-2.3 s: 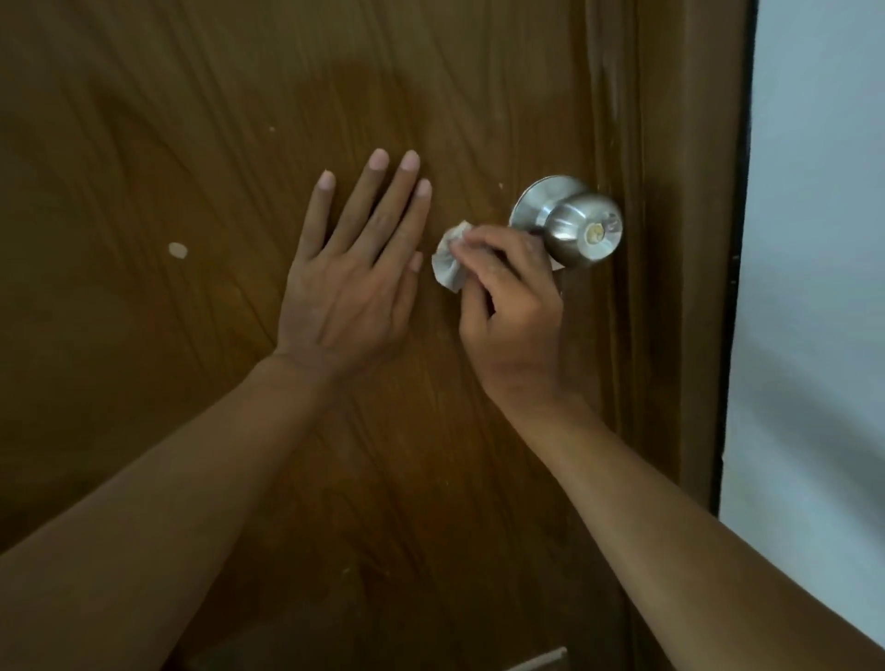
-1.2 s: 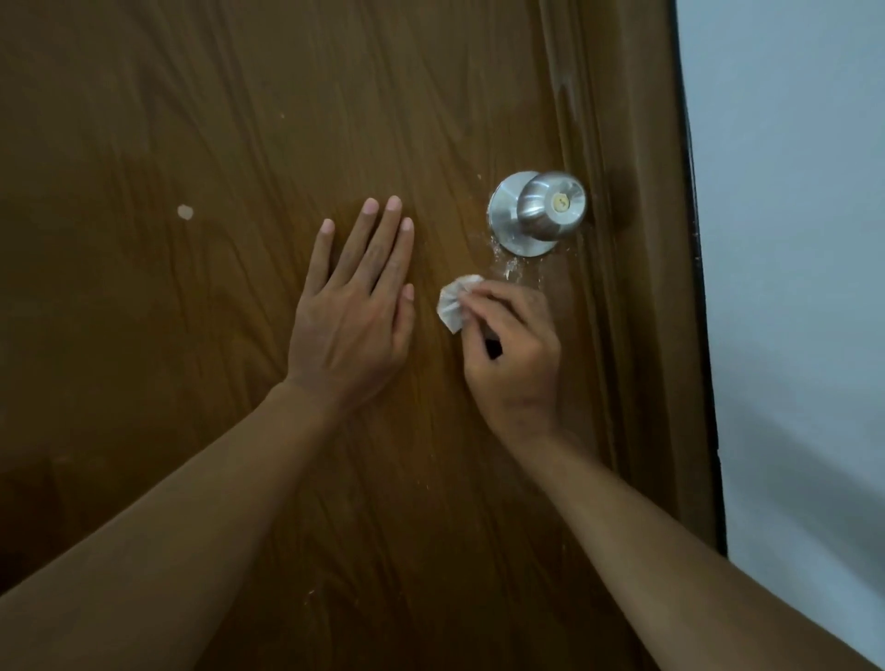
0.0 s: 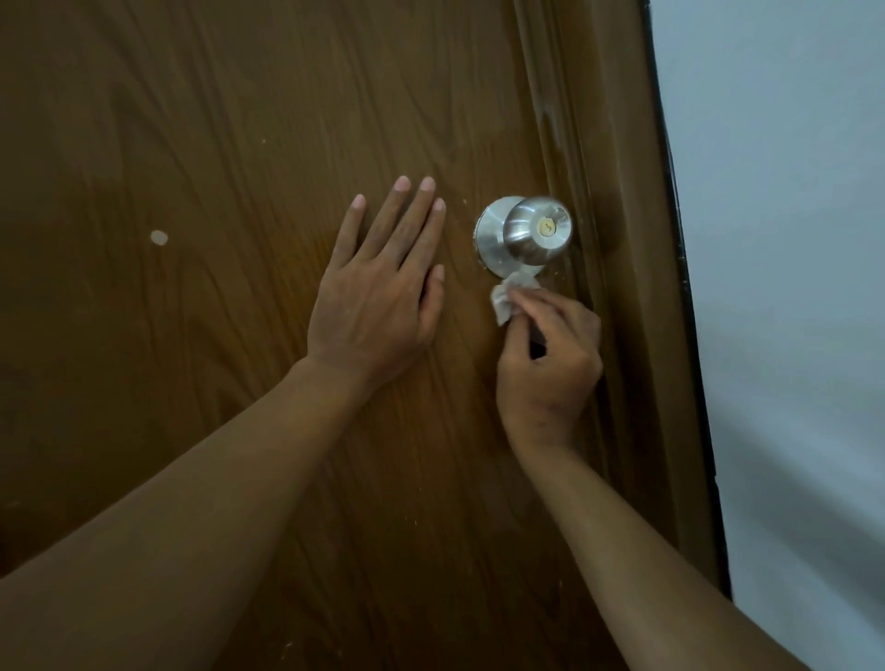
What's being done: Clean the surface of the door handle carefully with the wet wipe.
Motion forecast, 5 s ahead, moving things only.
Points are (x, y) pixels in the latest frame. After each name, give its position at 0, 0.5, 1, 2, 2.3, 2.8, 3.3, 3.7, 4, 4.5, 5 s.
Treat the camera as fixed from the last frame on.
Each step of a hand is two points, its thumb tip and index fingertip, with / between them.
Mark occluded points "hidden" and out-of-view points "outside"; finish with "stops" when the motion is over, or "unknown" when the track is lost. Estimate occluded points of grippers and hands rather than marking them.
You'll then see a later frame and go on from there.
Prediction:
crumpled white wet wipe: (512, 295) (573, 251) (562, 260) (488, 265) (469, 241) (466, 239) (465, 249) (500, 277) (528, 272) (530, 283) (570, 214)
left hand: (435, 260)/(426, 192) (438, 261)/(427, 195) (437, 260)/(427, 193) (446, 245)/(437, 178) (429, 236)/(417, 167) (429, 235)/(429, 173) (417, 227)/(407, 169) (435, 239)/(417, 172) (448, 247)/(433, 178) (463, 234)/(448, 164) (466, 234)/(449, 161)
right hand: (519, 308)/(516, 285) (527, 296)/(552, 246) (550, 315)/(553, 264) (497, 293)/(495, 267) (476, 277)/(476, 241) (469, 301)/(478, 247) (480, 303)/(482, 245) (511, 303)/(515, 267) (523, 268)/(534, 258) (548, 256)/(553, 233) (550, 259)/(553, 232)

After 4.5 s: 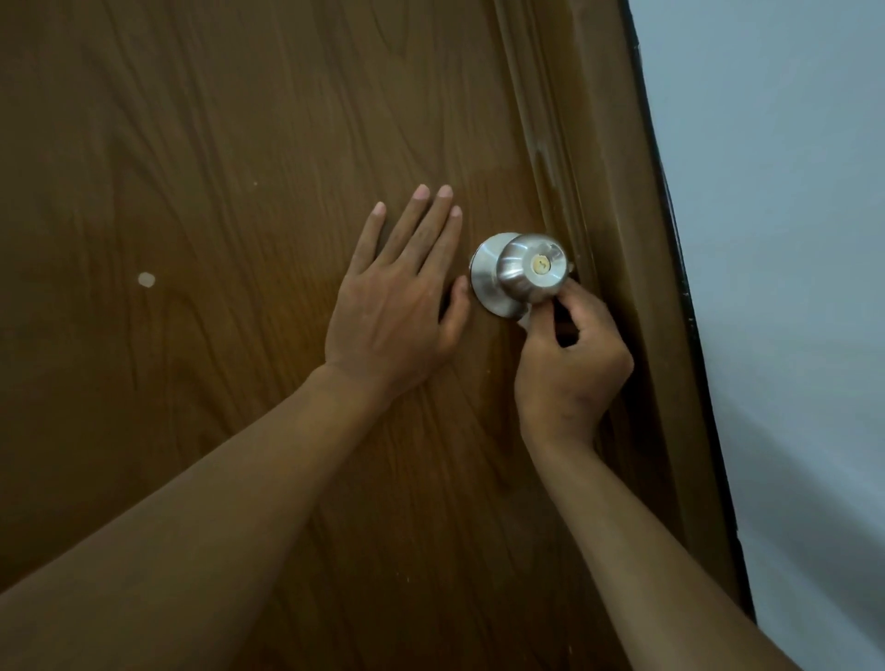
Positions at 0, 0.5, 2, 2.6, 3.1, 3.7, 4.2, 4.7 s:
crumpled white wet wipe: (527, 320) (566, 249) hidden (528, 305) stops
right hand: (545, 291)/(550, 268) (547, 295)/(550, 267) (550, 285)/(539, 275) (539, 275)/(520, 275) (546, 267)/(530, 274) (548, 267)/(520, 275) (534, 283)/(517, 282) (550, 263)/(540, 267)

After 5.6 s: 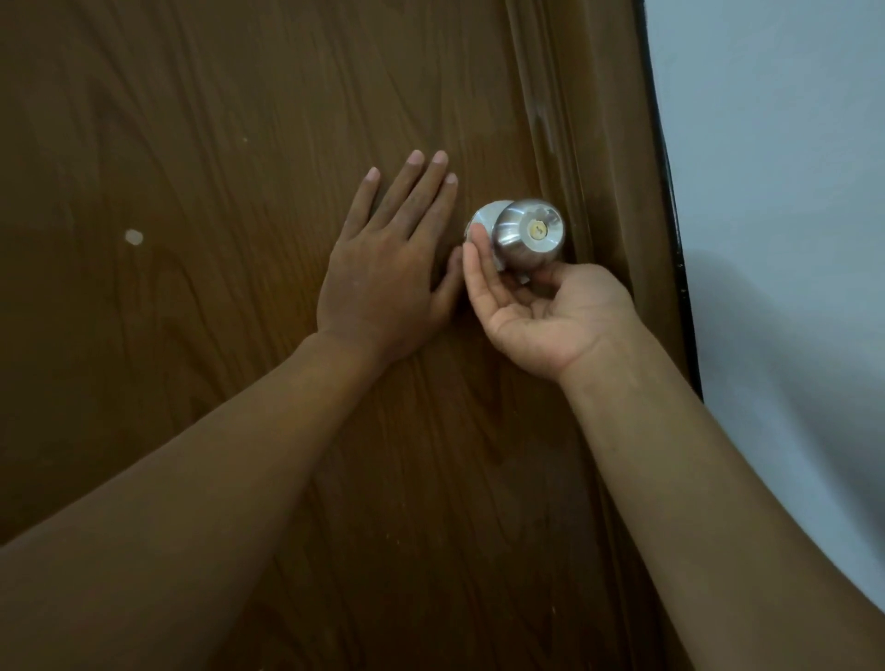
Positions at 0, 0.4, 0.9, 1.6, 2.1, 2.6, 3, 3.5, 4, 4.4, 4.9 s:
crumpled white wet wipe: (523, 278) (540, 276) (524, 286) (474, 293) (573, 266) (533, 218) (527, 221) (536, 213) (545, 214) (540, 219) (542, 205)
left hand: (457, 239)/(436, 169) (455, 241)/(437, 166) (456, 241)/(439, 168) (424, 274)/(426, 205) (478, 274)/(465, 192) (533, 272)/(507, 176) (530, 267)/(504, 189) (537, 252)/(528, 191) (529, 263)/(504, 187) (533, 259)/(508, 185) (534, 262)/(519, 191)
right hand: (518, 253)/(476, 245) (541, 256)/(536, 250) (520, 282)/(522, 272) (477, 314)/(475, 292) (569, 262)/(573, 242) (544, 241)/(541, 212) (532, 230)/(536, 212) (539, 199)/(537, 173) (552, 214)/(555, 198) (543, 223)/(543, 213) (544, 211)/(548, 197)

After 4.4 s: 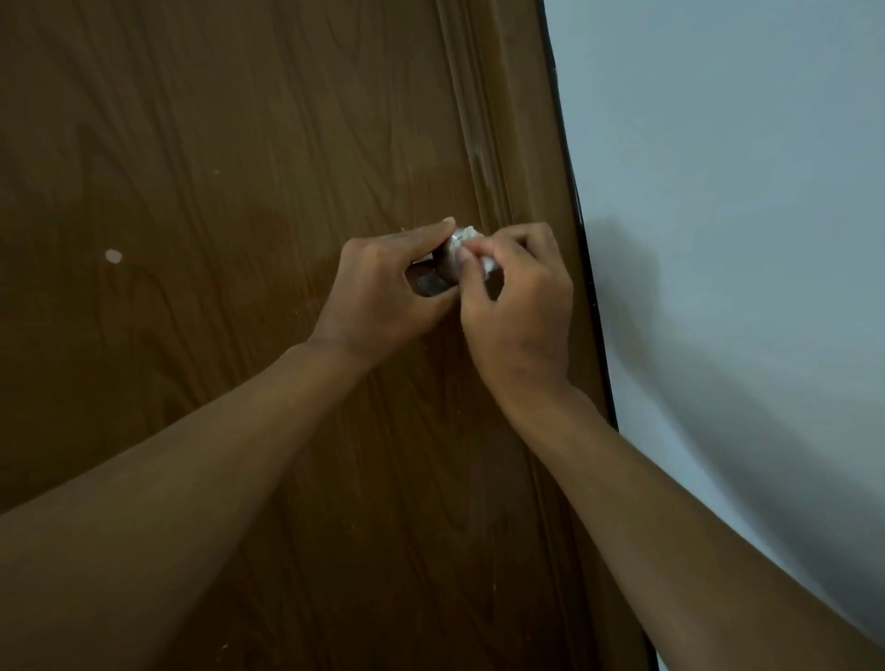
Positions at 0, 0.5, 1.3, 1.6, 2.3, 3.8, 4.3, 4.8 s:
right hand: (469, 249)/(471, 240) (470, 239)/(474, 227) (491, 237)/(490, 230) (470, 232)/(469, 215) (456, 263)/(461, 251) (464, 251)/(463, 241) (468, 249)/(471, 241) (467, 239)/(469, 232)

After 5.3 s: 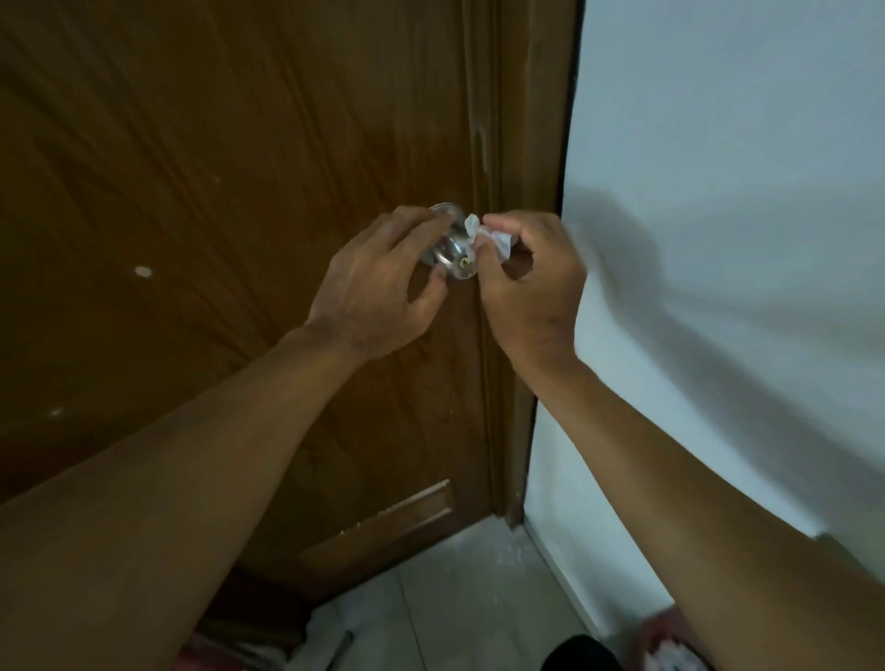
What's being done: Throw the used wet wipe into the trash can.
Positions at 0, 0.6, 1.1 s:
crumpled white wet wipe: (488, 238) (654, 526) outside
left hand: (440, 264)/(441, 213) (565, 521)/(561, 481) outside
right hand: (485, 234)/(495, 219) (622, 510)/(614, 481) outside

